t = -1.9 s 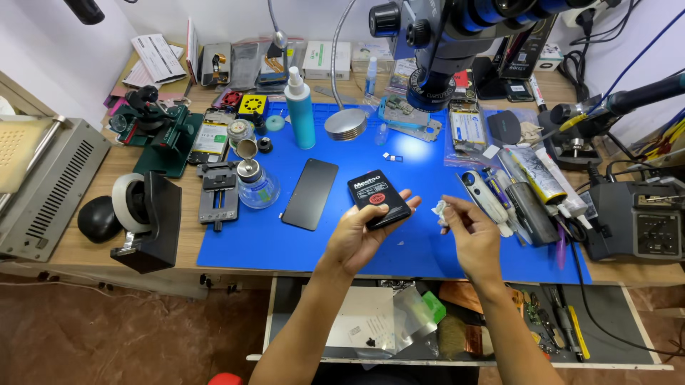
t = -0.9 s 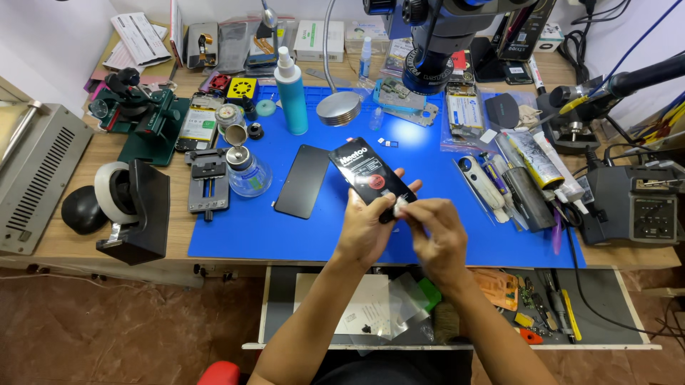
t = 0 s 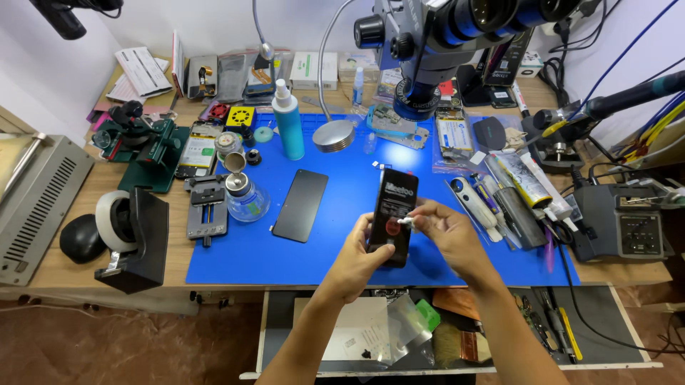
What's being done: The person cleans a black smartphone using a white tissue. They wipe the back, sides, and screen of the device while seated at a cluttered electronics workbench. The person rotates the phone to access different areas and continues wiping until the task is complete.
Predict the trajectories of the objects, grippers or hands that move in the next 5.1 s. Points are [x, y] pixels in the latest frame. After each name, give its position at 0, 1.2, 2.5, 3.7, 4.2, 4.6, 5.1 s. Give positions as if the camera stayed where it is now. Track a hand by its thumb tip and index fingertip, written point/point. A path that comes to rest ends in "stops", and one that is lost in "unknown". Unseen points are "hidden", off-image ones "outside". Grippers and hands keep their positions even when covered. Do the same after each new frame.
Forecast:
black smartphone: [393, 217] [396, 214] [394, 216] [387, 221] [387, 227] [383, 237] [383, 253]
crumpled white tissue: [407, 221] [380, 233] [371, 244] [389, 215] [431, 189] [413, 214] [396, 214]
clear Meetoo screen film: [394, 217] hidden hidden hidden [390, 230] [384, 237] [385, 253]
left hand: [395, 247]/[389, 217] [387, 239]/[389, 211] [383, 239]/[386, 212] [384, 240]/[383, 217] [375, 244]/[376, 222] [364, 247]/[371, 229] [380, 254]/[387, 240]
right hand: [412, 215]/[408, 213] [379, 240]/[379, 234] [377, 247]/[373, 244] [390, 217]/[389, 216] [442, 184]/[434, 187] [418, 207]/[414, 208] [396, 217]/[396, 211]

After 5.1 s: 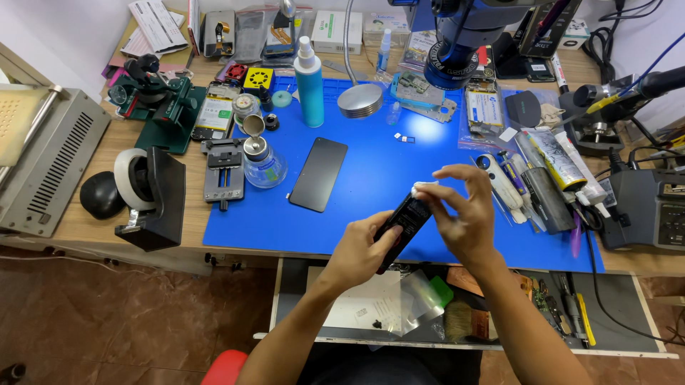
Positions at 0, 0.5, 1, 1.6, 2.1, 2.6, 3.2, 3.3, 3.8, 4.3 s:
black smartphone: [401, 229] [399, 224] [394, 225] [387, 224] [377, 236] [379, 235] [384, 242] [379, 246] [388, 245] [389, 239]
crumpled white tissue: [420, 189] [413, 192] [405, 192] [407, 201] [401, 196] [375, 223] [393, 202] [381, 226] [415, 174] [410, 208]
clear Meetoo screen film: [404, 229] [401, 225] [395, 225] [387, 224] [378, 236] [382, 238] [387, 239] stops
left hand: [399, 230]/[407, 216] [392, 232]/[400, 219] [386, 232]/[394, 217] [382, 226]/[388, 214] [383, 225]/[386, 193] [383, 237]/[393, 196] [387, 241]/[396, 204] [381, 242]/[390, 204] [391, 245]/[398, 207] [395, 230]/[401, 205]
right hand: [419, 192]/[419, 186] [412, 195]/[412, 193] [406, 197]/[402, 194] [410, 200]/[404, 199] [405, 199]/[405, 193] [382, 237]/[370, 234] [395, 213]/[386, 209] [381, 240]/[369, 235] [418, 175]/[416, 175] [419, 211]/[415, 204]

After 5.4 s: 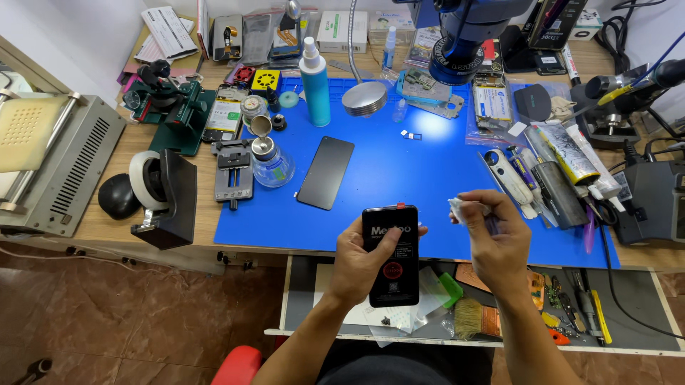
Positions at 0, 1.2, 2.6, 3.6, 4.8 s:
black smartphone: [392, 257] [393, 256] [379, 258] [389, 274] [401, 211]
crumpled white tissue: [458, 207] [431, 214] [426, 238] [472, 214] hidden
clear Meetoo screen film: [392, 257] [393, 256] [379, 258] [389, 274] [399, 209]
left hand: [414, 227]/[413, 219] [411, 233]/[418, 221] [390, 220]/[397, 221] [406, 227]/[409, 238] [375, 208]/[398, 197]
right hand: [465, 206]/[461, 200] [434, 217]/[430, 207] [425, 237]/[420, 237] [423, 212]/[413, 214] [418, 225]/[420, 216]

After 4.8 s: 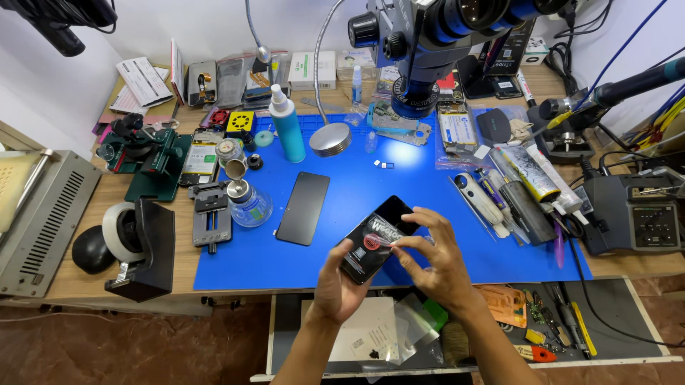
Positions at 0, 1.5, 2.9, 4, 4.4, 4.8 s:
black smartphone: [378, 240] [384, 239] [387, 245] [385, 250] [392, 253] [397, 238]
crumpled white tissue: hidden [386, 229] [410, 208] [404, 220] [433, 201] [434, 222]
clear Meetoo screen film: [376, 237] [387, 246] [392, 251] [387, 258] [391, 265] [394, 253]
left hand: [351, 240]/[374, 226] [385, 257]/[383, 225] [391, 261]/[386, 229] [388, 268]/[382, 236] [388, 274]/[385, 242] [390, 253]/[387, 225]
right hand: [395, 252]/[396, 244] [394, 237]/[386, 228] [413, 219]/[405, 197] [406, 223]/[404, 216] [434, 196]/[429, 193] [430, 244]/[415, 241]

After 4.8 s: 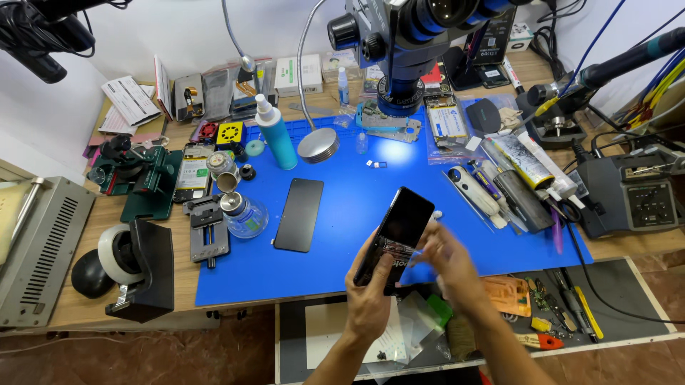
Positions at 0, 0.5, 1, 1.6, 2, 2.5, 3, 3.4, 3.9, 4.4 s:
black smartphone: [395, 240] [420, 243] [407, 248] [391, 268] [395, 259] [385, 269] [399, 261] [409, 268] [404, 275] [402, 256]
clear Meetoo screen film: [393, 255] [423, 259] [412, 266] [398, 283] [400, 277] [384, 267] [399, 261] [409, 268] [404, 275] [402, 256]
left hand: [388, 256]/[384, 227] [385, 232]/[392, 207] [381, 222]/[383, 193] [344, 204]/[361, 221] [363, 227]/[384, 223] [358, 231]/[374, 222] [374, 235]/[381, 210] [387, 242]/[381, 209] [367, 209]/[374, 226] [394, 258]/[397, 232]
right hand: [428, 243]/[414, 240] [427, 240]/[420, 229] [413, 245]/[406, 225] [396, 264]/[391, 255] [400, 259]/[395, 236] [442, 219]/[443, 231] [404, 237]/[412, 199] [411, 237]/[410, 206] [403, 246]/[401, 216] [411, 235]/[419, 205]

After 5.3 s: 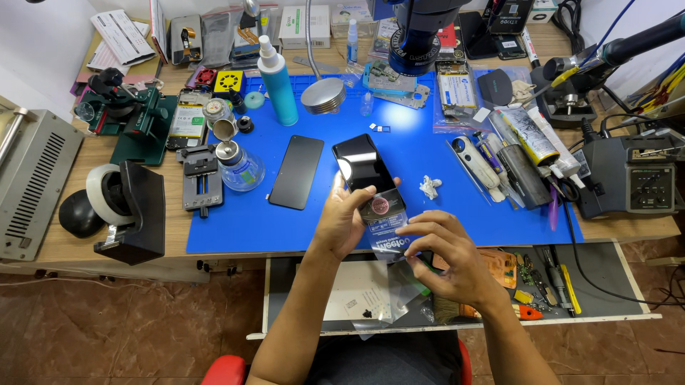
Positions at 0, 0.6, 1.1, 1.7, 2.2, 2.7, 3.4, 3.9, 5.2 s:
black smartphone: [366, 182] [364, 174] [382, 184] [355, 181] [325, 198] [308, 198] [344, 204] [374, 181] [377, 223]
clear Meetoo screen film: [385, 222] [490, 250] [455, 206] [455, 215] [382, 197] [378, 240] [374, 308] hidden [357, 272]
left hand: [374, 187]/[360, 162] [375, 184]/[363, 154] [387, 192]/[391, 166] [363, 193]/[358, 166] [339, 215]/[327, 181] [321, 218]/[300, 175] [344, 213]/[351, 177] [381, 189]/[378, 162] [367, 190]/[374, 190]
right hand: [405, 257]/[406, 257] [511, 235]/[515, 232] [451, 214]/[456, 239] [470, 253]/[455, 229] [374, 233]/[369, 207] [343, 255]/[327, 230] [369, 341]/[350, 296] [401, 218]/[404, 203] [436, 182]/[442, 211]

